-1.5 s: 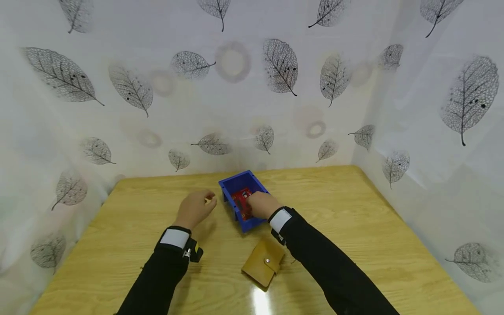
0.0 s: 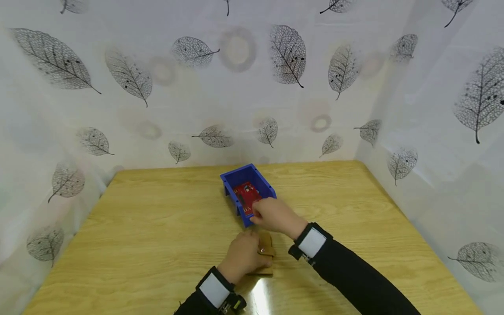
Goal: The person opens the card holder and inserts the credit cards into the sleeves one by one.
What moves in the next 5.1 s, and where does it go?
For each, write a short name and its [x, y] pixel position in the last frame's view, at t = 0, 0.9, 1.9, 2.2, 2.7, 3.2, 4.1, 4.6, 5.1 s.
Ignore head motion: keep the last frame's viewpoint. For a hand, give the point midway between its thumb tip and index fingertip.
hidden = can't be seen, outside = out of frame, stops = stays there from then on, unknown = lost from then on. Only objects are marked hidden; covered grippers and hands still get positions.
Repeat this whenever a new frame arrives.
tan leather card holder: [263, 255] [263, 250] [249, 249] [246, 250] stops
left hand: [265, 255] [264, 254] [222, 247] [222, 251] [257, 243] [258, 245] [228, 248] [232, 247] [263, 243]
right hand: [255, 221] [274, 243] [277, 245] stops

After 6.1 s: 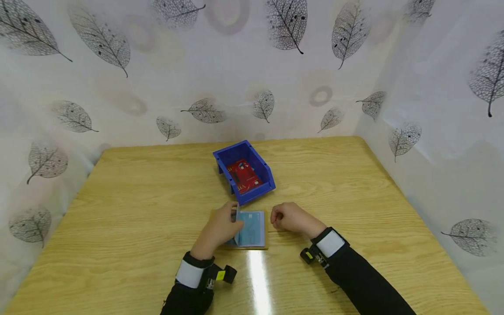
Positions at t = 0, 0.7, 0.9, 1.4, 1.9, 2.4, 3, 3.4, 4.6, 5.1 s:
red VIP card: [246, 178] [246, 178] [246, 178] [246, 178] [246, 178] [246, 178] [246, 178] hidden [250, 174] [246, 205]
left hand: [239, 214] [226, 219] [246, 220] [258, 220] [252, 215] [219, 212] [225, 220] [230, 225] [231, 217] [236, 205]
right hand: [274, 225] [273, 225] [273, 225] [274, 224] [275, 224] [276, 222] [257, 194] [240, 179] [257, 175] [255, 204]

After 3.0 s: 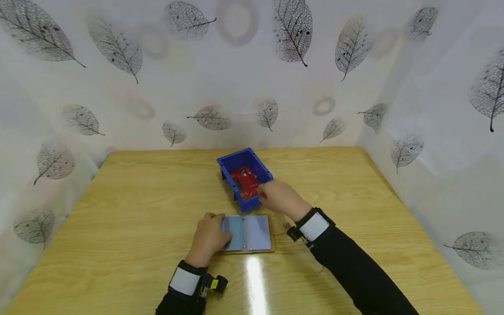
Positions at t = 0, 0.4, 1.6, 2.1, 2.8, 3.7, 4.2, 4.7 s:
red VIP card: [248, 186] hidden [254, 180] [250, 210] [239, 231] [242, 233] [242, 234] [245, 236]
left hand: [228, 225] [232, 230] [233, 222] [240, 210] [231, 228] [234, 229] stops
right hand: [260, 200] [243, 185] [260, 181] [258, 209] [263, 233] stops

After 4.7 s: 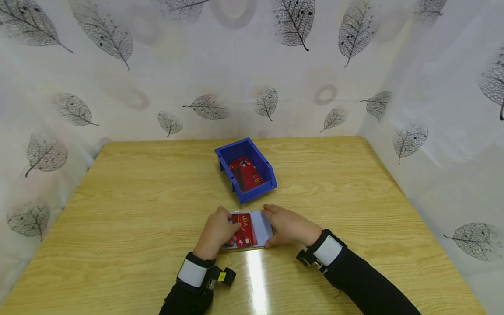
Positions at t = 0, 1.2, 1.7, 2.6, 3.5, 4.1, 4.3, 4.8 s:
tan leather card holder: [250, 231] [249, 223] [254, 221] [256, 221] [255, 223] [257, 228] [258, 226] [254, 226]
red VIP card: [243, 229] [263, 222] [269, 219] [268, 216] [251, 221] [249, 227] stops
left hand: [235, 222] [260, 221] [255, 227] [249, 230] [246, 221] [245, 229] stops
right hand: [263, 228] [266, 222] [267, 219] [264, 205] [249, 215] unknown

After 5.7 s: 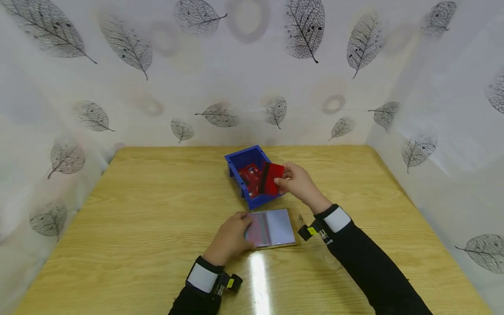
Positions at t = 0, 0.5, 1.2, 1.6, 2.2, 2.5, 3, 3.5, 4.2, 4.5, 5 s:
red card with black stripe: [272, 179] [278, 215] [276, 222] [274, 228] [267, 228] [265, 227] [261, 227] [257, 228] stops
right hand: [276, 179] [285, 212] [279, 214] [278, 220] [266, 218] [269, 217] [264, 223] [254, 227] [254, 185] [252, 187] [253, 183]

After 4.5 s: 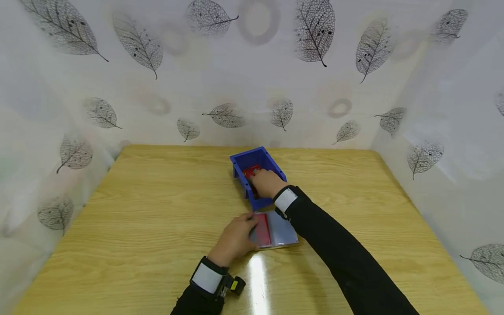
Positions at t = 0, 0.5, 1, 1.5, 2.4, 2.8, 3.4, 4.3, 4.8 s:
red VIP card: [260, 185] [256, 181] [269, 193] [269, 216] [266, 228] [268, 228] [269, 228] [272, 226] [276, 226]
left hand: [259, 234] [259, 234] [261, 212] [261, 213] [260, 218] [261, 218] [261, 217] [264, 216] [266, 216]
right hand: [257, 188] [258, 184] [273, 189] [274, 209] [285, 232] stops

